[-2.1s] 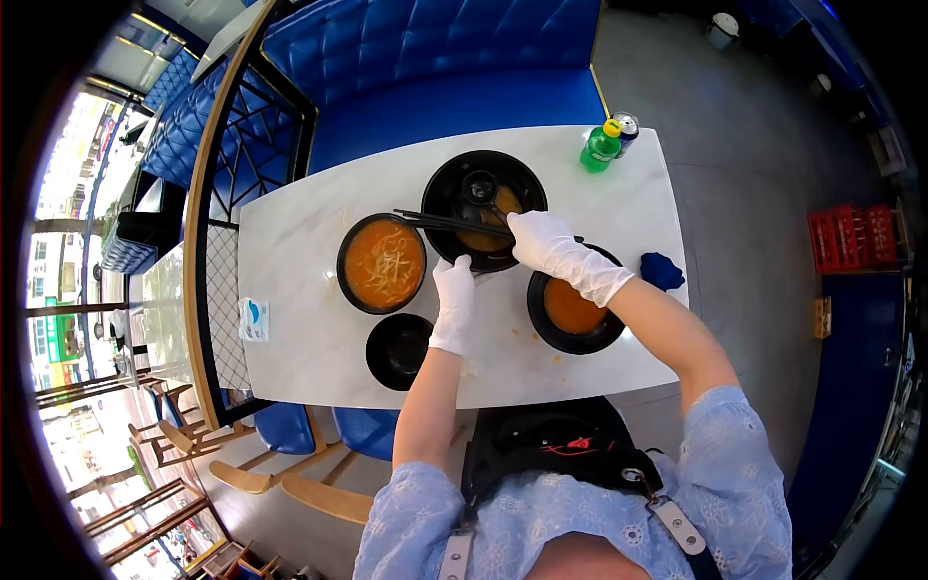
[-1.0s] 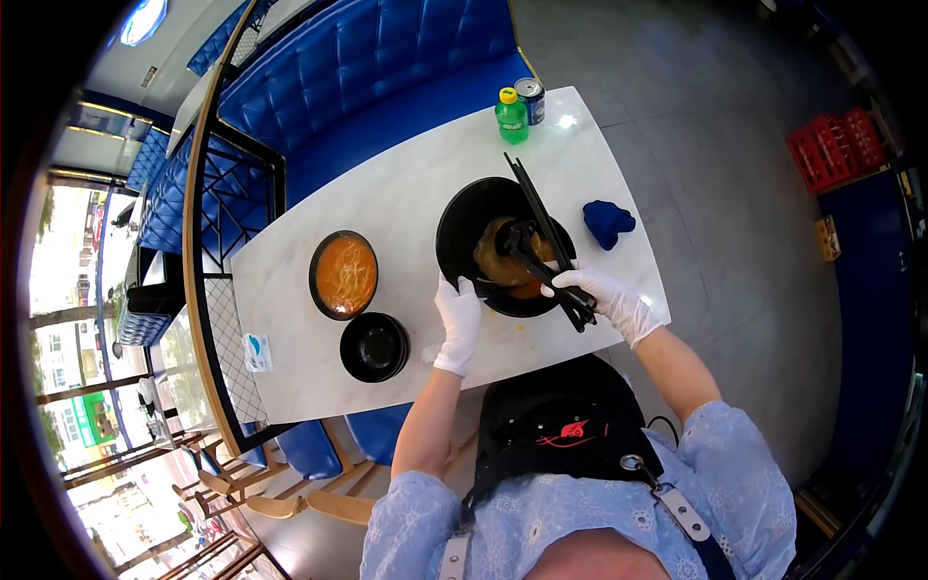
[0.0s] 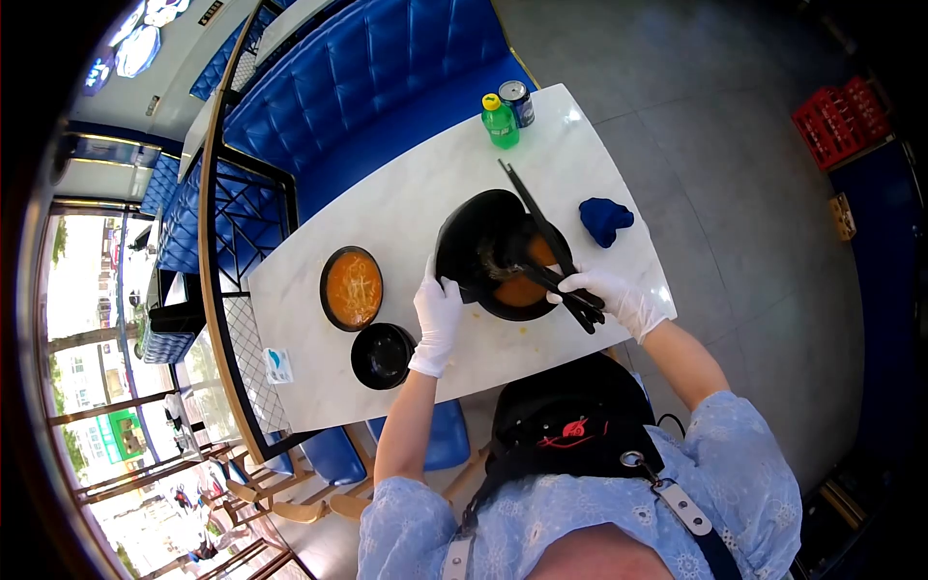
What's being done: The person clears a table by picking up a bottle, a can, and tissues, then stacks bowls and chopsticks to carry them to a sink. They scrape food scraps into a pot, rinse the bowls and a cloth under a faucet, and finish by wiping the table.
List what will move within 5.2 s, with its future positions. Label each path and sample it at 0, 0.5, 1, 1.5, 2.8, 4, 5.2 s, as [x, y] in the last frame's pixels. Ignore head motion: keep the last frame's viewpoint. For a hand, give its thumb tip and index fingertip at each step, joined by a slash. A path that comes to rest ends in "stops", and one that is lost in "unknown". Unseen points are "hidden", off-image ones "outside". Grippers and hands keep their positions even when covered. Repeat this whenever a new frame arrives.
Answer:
large black bowl: [481, 244] [486, 241] [433, 215] [437, 207] stops
small black bowl: [383, 355] [383, 355] [383, 355] [383, 355] [412, 200] stops
bunch of black chopsticks: [548, 239] [568, 248] [432, 223] [424, 185] [547, 194] [446, 207] [523, 275]
pair of black ladles: [539, 273] [550, 279] [445, 238] [468, 229] stops
left hand: [446, 278]/[437, 256] [455, 283]/[437, 255] [419, 254]/[427, 250] [414, 246]/[422, 250] [403, 225]/[391, 234] [308, 298]/[312, 294] [395, 356]/[403, 346]
right hand: [559, 287]/[546, 286] [581, 300]/[564, 297] [479, 249]/[477, 247] [458, 204]/[468, 194] [558, 230]/[563, 240] [449, 251]/[452, 253] [509, 300]/[511, 303]

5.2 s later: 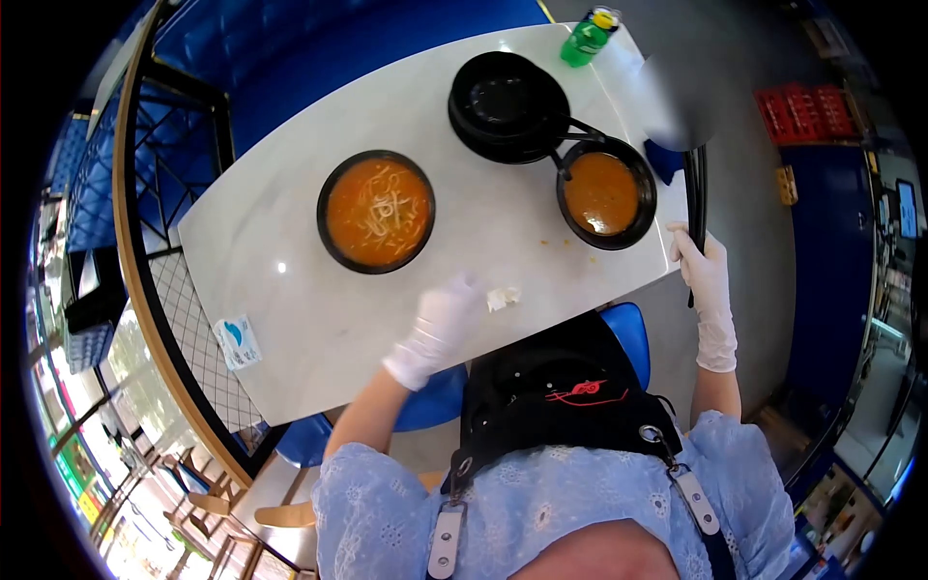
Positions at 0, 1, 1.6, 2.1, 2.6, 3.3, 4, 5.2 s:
black bowl of orange broth: [605, 193] [605, 193] [605, 193] [605, 193] [605, 193] [603, 193] [577, 263] [457, 323]
bunch of black chopsticks: [696, 210] [775, 215] [749, 216] [725, 160] [535, 270] [555, 230] [532, 323] [438, 401]
blue cloth: [664, 159] [664, 159] [664, 159] [664, 159] [657, 161] [648, 155] [636, 228] [560, 191]
left hand: [470, 300]/[480, 286] [696, 173]/[692, 173] [676, 151]/[672, 150] [739, 150]/[747, 164] [558, 252]/[558, 254] [582, 225]/[577, 246] [552, 309]/[553, 324] [445, 377]/[453, 383]
right hand: [681, 233]/[670, 235] [769, 226]/[764, 229] [746, 231]/[744, 234] [759, 178]/[743, 168] [666, 147]/[660, 136] [662, 165]/[648, 147] [643, 246]/[635, 221] [575, 199]/[564, 176]

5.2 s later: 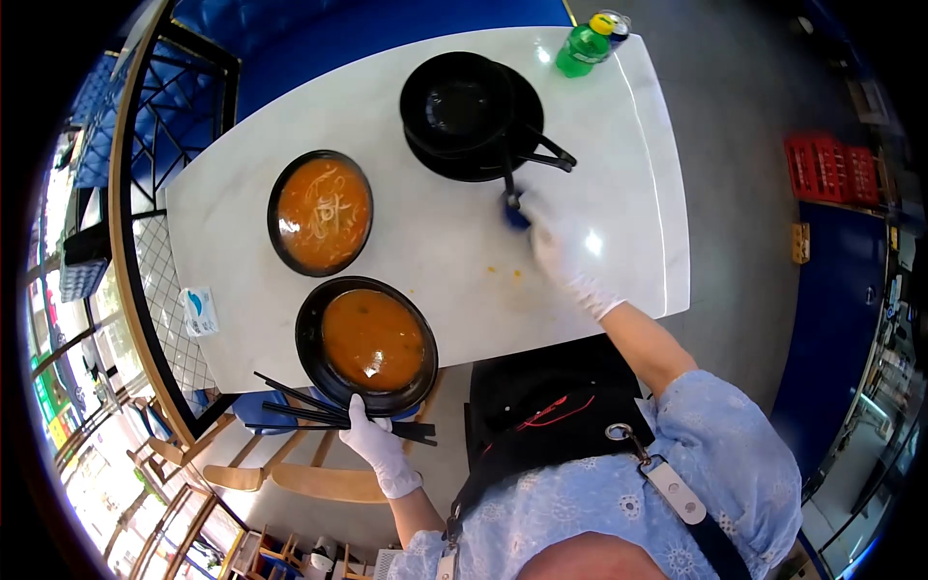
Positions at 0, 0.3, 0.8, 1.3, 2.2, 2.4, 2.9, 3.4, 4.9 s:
black bowl of orange broth: [367, 345] [355, 367] [369, 414] [377, 473] [343, 494] [338, 489] [387, 449] [461, 409] [504, 360]
bunch of black chopsticks: [341, 416] [333, 433] [361, 464] [388, 522] [353, 539] [351, 535] [395, 498] [457, 458] [470, 396]
blue cloth: [522, 215] [495, 214] [481, 215] [495, 225] [495, 225] [495, 225] [495, 225] [481, 217] [664, 265]
left hand: [353, 394]/[359, 402] [347, 411]/[354, 423] [377, 454]/[385, 458] [390, 507]/[398, 512] [354, 524]/[354, 522] [351, 518]/[356, 522] [400, 480]/[406, 482] [463, 442]/[472, 447] [489, 387]/[497, 394]
right hand: [531, 228]/[522, 201] [492, 233]/[473, 213] [472, 253]/[455, 228] [353, 425]/[349, 426] [321, 399]/[320, 401] [278, 455]/[270, 456] [378, 459]/[373, 458] [493, 247]/[475, 231] [664, 290]/[661, 263]

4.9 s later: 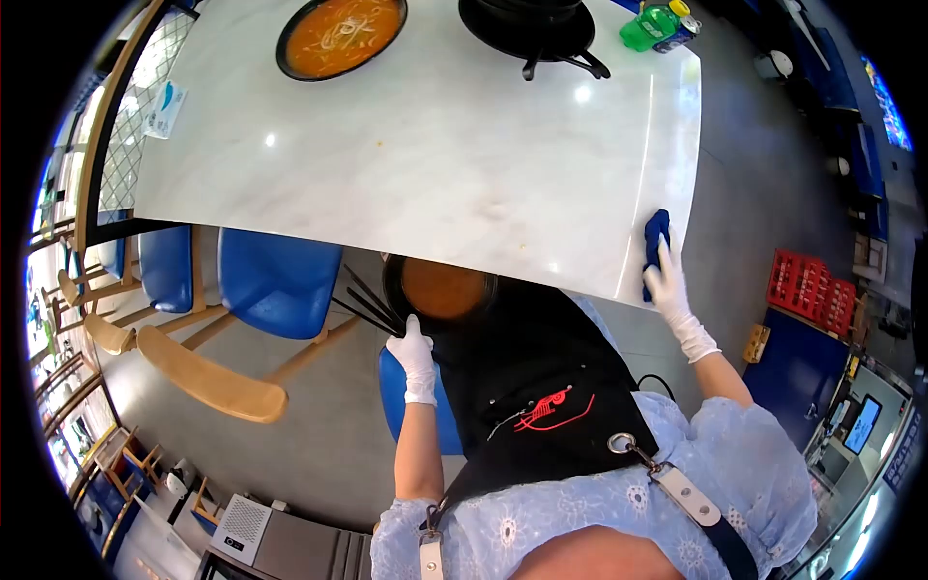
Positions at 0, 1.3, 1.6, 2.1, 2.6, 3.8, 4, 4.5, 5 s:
black bowl of orange broth: [441, 287] [377, 267] [374, 268] [352, 269] [328, 262] [285, 256] [284, 255] [300, 262] [341, 276]
bunch of black chopsticks: [384, 315] [328, 297] [321, 302] [308, 302] [290, 302] [254, 283] [250, 285] [261, 302] [293, 310]
blue cloth: [657, 249] [359, 205] [420, 140] [301, 102] [256, 152] [295, 20] [249, 63] [312, 185] [407, 194]
left hand: [411, 313]/[417, 325] [356, 296]/[362, 309] [352, 301]/[359, 316] [335, 304]/[342, 314] [311, 297]/[320, 306] [272, 278]/[278, 283] [269, 279]/[275, 285] [281, 296]/[290, 307] [315, 308]/[322, 319]
right hand: [653, 268]/[660, 237] [374, 225]/[348, 216] [417, 153]/[403, 123] [273, 124]/[284, 84] [246, 165]/[230, 172] [266, 19]/[269, 20] [232, 75]/[222, 71] [287, 210]/[274, 210] [398, 58]/[411, 52]

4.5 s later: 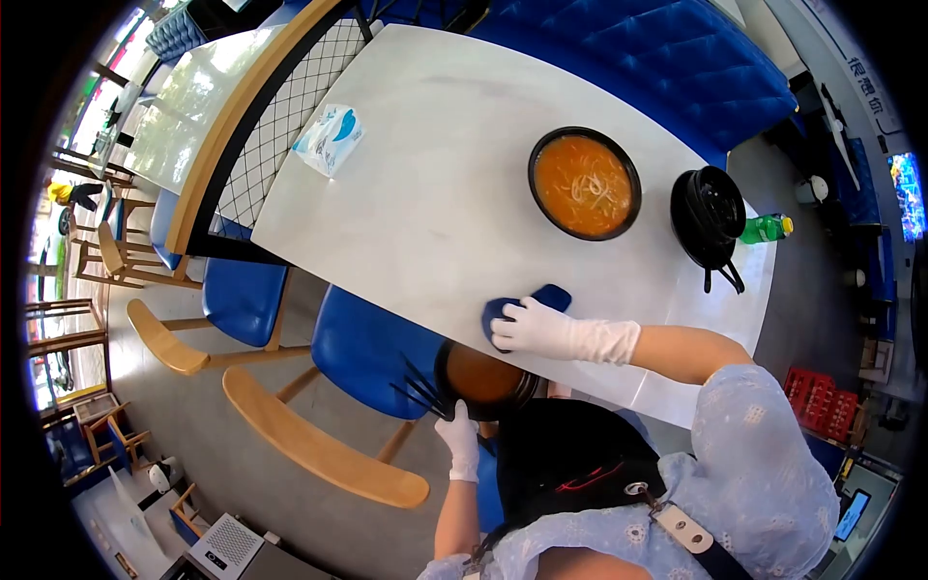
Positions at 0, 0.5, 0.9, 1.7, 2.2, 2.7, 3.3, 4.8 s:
black bowl of orange broth: [484, 374] [523, 396] [523, 395] [535, 405] [542, 408] [543, 410] [519, 436] [613, 388]
black bowl of noodle soup: [584, 183] [584, 183] [584, 184] [648, 288] [707, 371] [722, 350] stops
bunch of black chopsticks: [432, 400] [472, 416] [472, 418] [488, 432] [497, 438] [500, 444] [473, 477] [576, 446]
blue cloth: [522, 315] [602, 348] [602, 348] [602, 348] [602, 348] [602, 348] [595, 347] [632, 366]
left hand: [458, 400]/[467, 412] [494, 418]/[499, 429] [495, 420]/[500, 430] [508, 430]/[511, 437] [517, 435]/[520, 438] [519, 437]/[522, 440] [496, 469]/[499, 476] [590, 431]/[592, 444]
right hand: [516, 341]/[503, 336] [645, 253]/[639, 238] [631, 220]/[621, 209] [692, 327]/[684, 310] [728, 406]/[724, 389] [735, 386]/[733, 373] [616, 375]/[603, 363] [642, 383]/[644, 363]

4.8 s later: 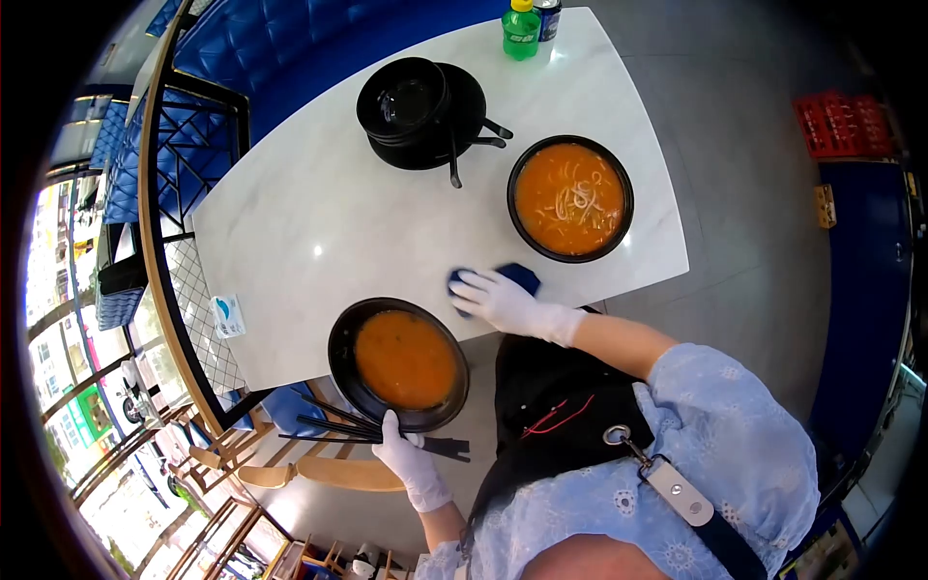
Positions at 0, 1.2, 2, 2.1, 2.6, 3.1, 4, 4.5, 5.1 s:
black bowl of orange broth: [399, 364] [407, 277] [621, 187] [673, 171] [796, 103] [816, 39] hidden hidden hidden
black bowl of noodle soup: [570, 199] [570, 199] [750, 202] [779, 202] [857, 182] [872, 117] hidden hidden hidden
bunch of black chopsticks: [370, 432] [342, 338] [557, 227] [631, 200] [783, 93] [799, 12] hidden hidden hidden
blue cloth: [490, 287] [597, 276] [749, 282] [773, 283] [848, 244] [871, 162] hidden hidden hidden
left hand: [389, 411]/[396, 420] [367, 325]/[377, 346] [585, 224]/[589, 248] [650, 206]/[656, 223] [790, 102]/[784, 104] [808, 26]/[802, 23] unknown
right hand: [481, 311]/[460, 298] [606, 240]/[597, 241] [776, 247]/[762, 244] [800, 246]/[788, 244] [869, 218]/[859, 215] [883, 143]/[876, 140] unknown

